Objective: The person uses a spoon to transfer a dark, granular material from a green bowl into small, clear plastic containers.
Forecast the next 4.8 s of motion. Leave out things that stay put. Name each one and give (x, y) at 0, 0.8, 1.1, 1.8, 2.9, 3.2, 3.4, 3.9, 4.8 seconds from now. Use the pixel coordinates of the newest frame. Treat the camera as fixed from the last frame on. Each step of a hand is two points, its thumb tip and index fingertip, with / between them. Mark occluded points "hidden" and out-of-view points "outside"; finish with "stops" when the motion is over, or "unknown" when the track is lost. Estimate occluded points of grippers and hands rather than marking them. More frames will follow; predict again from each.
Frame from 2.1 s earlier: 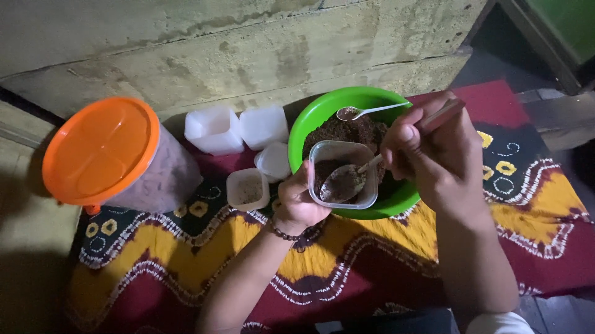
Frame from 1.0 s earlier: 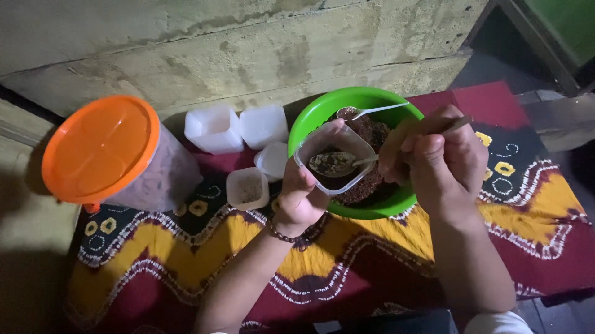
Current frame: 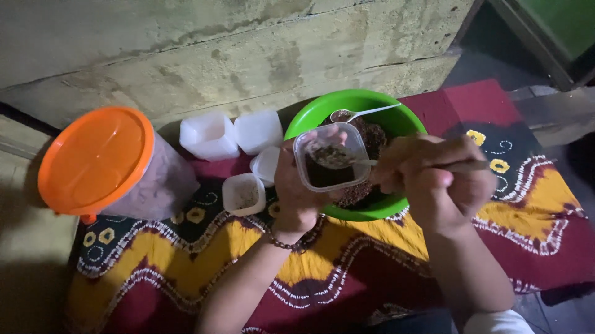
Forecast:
small clear plastic container: (332, 158) (327, 162) (327, 166) (327, 170) (338, 174) (338, 175) (341, 174) (346, 199) (346, 223)
long metal spoon: (370, 163) (358, 175) (355, 179) (365, 175) (374, 154) (375, 154) (375, 155) (384, 157) (384, 183)
left hand: (348, 197)/(316, 138) (356, 187)/(304, 146) (357, 191)/(307, 152) (357, 195)/(310, 146) (315, 197)/(345, 147) (311, 195)/(340, 149) (316, 196)/(338, 151) (324, 196)/(353, 147) (324, 199)/(348, 147)
right hand: (431, 170)/(421, 171) (400, 190)/(393, 190) (399, 185)/(398, 193) (441, 178)/(422, 179) (423, 113)/(413, 108) (419, 102)/(405, 104) (417, 107)/(412, 109) (430, 114)/(419, 113) (415, 153)/(412, 153)

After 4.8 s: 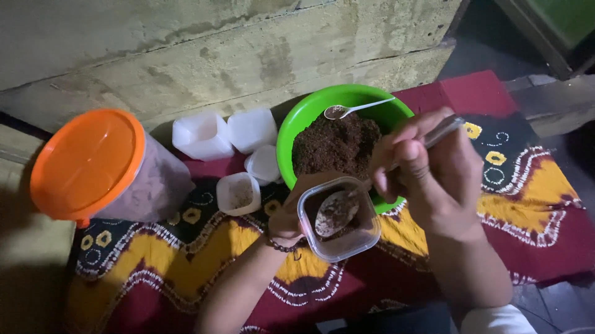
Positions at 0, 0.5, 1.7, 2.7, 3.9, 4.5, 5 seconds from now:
small clear plastic container: (338, 219) (337, 221) (306, 136) (291, 180) (280, 226) stops
long metal spoon: (374, 178) (378, 189) (379, 111) (360, 111) (356, 117) (364, 115) (360, 122)
left hand: (316, 195)/(339, 142) (316, 197)/(335, 143) (311, 159)/(297, 116) (307, 202)/(273, 166) (287, 246)/(267, 206) (269, 250)/(248, 201) (288, 110)/(296, 97)
right hand: (404, 147)/(401, 147) (429, 161)/(426, 157) (433, 70)/(423, 67) (361, 83)/(352, 94) (361, 85)/(357, 95) (371, 92)/(367, 101) (359, 104)/(355, 106)

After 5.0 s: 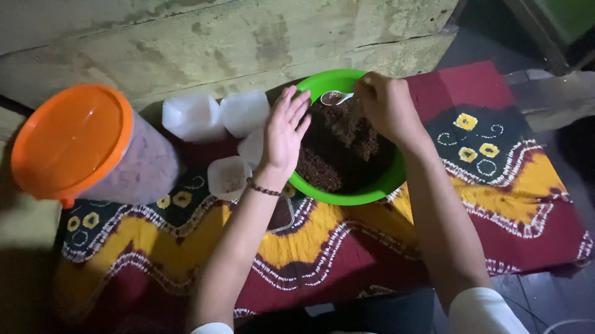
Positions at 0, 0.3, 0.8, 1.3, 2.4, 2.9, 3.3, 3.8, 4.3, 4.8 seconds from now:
long metal spoon: (358, 111) (350, 123) (352, 111) (351, 107) (356, 105) (351, 107) (354, 106) (357, 98) (323, 114) (287, 148)
left hand: (285, 96)/(293, 83) (280, 93)/(287, 82) (283, 97)/(284, 88) (280, 99)/(282, 90) (279, 105)/(288, 95) (278, 106)/(287, 95) (276, 106)/(285, 95) (273, 107)/(284, 95) (247, 124)/(276, 113) (218, 164)/(255, 153)
right hand: (358, 92)/(354, 94) (351, 102)/(348, 103) (352, 95)/(353, 99) (354, 92)/(355, 96) (368, 79)/(369, 83) (358, 87)/(359, 89) (363, 84)/(364, 86) (382, 62)/(379, 67) (346, 79)/(344, 82) (299, 112)/(295, 117)

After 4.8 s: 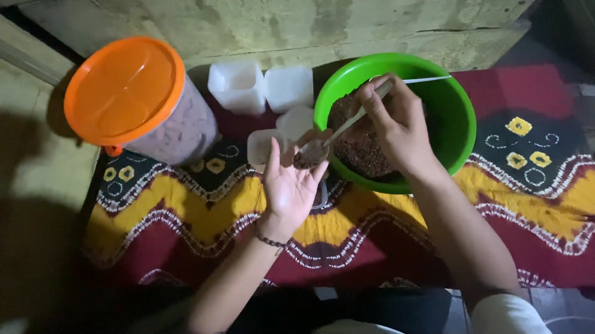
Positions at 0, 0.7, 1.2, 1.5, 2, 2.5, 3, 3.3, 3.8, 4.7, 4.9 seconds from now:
small clear plastic container: (321, 193) (321, 193) (321, 193) (321, 193) (321, 193) (321, 193) (321, 193) (307, 191) (323, 177) (407, 109) (400, 118)
long metal spoon: (345, 126) (326, 144) (324, 145) (317, 156) (301, 178) (301, 183) (302, 179) (309, 172) (369, 138) (489, 97) (483, 110)
left hand: (267, 133)/(304, 127) (228, 176)/(263, 152) (207, 183)/(246, 158) (212, 185)/(250, 157) (251, 195)/(260, 180) (277, 199)/(268, 185) (336, 217)/(293, 179) (330, 208)/(292, 173) (354, 198)/(309, 149) (416, 146)/(412, 77) (414, 159)/(404, 79)
right hand: (367, 89)/(359, 94) (343, 106)/(337, 113) (334, 117)/(330, 117) (319, 141)/(321, 137) (315, 183)/(310, 179) (314, 182)/(308, 179) (314, 178)/(312, 175) (318, 161)/(314, 158) (399, 112)/(403, 112) (581, 85)/(580, 76) (562, 93)/(569, 91)

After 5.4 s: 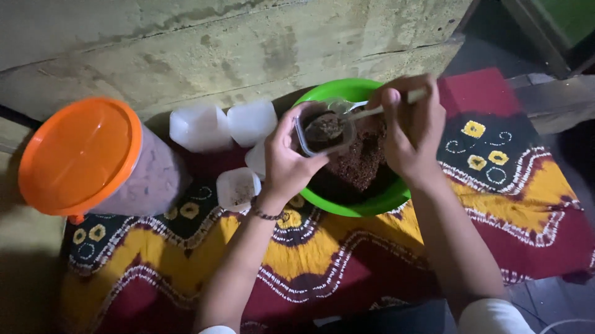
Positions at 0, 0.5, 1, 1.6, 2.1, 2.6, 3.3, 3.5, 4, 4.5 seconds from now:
small clear plastic container: (324, 129) (324, 132) (321, 131) (322, 133) (319, 132) (319, 131) (315, 132) (314, 131) stops
long metal spoon: (363, 113) (356, 111) (351, 111) (353, 113) (355, 120) (354, 118) (347, 128) (347, 125) (352, 129) (344, 132)
left hand: (340, 150)/(317, 100) (344, 151)/(316, 111) (343, 148)/(310, 108) (342, 152)/(311, 110) (341, 152)/(313, 111) (343, 151)/(310, 112) (331, 149)/(306, 113) (326, 147)/(306, 109) (333, 148)/(305, 111) (335, 147)/(302, 112)
right hand: (393, 90)/(384, 89) (381, 89)/(375, 90) (377, 89)/(372, 88) (374, 91)/(368, 87) (369, 98)/(364, 98) (393, 101)/(373, 99) (378, 119)/(368, 123) (387, 117)/(374, 117) (392, 114)/(372, 116) (369, 130)/(365, 130)

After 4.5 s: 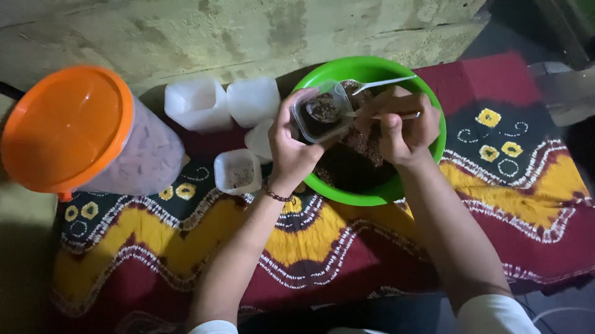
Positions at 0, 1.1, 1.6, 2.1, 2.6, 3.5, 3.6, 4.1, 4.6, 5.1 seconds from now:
small clear plastic container: (322, 113) (323, 112) (321, 111) (322, 113) (322, 115) (330, 121) (330, 121) (331, 123) (330, 121) (328, 118)
long metal spoon: (359, 115) (341, 127) (355, 115) (356, 115) (358, 112) (363, 104) (364, 103) (364, 106) (368, 104) (369, 102)
left hand: (345, 131)/(312, 90) (349, 129)/(309, 91) (347, 128)/(309, 89) (345, 132)/(312, 90) (341, 130)/(311, 88) (347, 139)/(323, 95) (351, 141)/(328, 96) (345, 139)/(324, 99) (347, 140)/(322, 96) (344, 138)/(318, 93)
right hand: (389, 115)/(382, 115) (352, 152)/(354, 135) (387, 115)/(383, 116) (394, 102)/(383, 103) (396, 96)/(382, 101) (403, 86)/(387, 81) (412, 81)/(399, 74) (397, 88)/(386, 84) (405, 78)/(393, 75) (413, 80)/(402, 75)

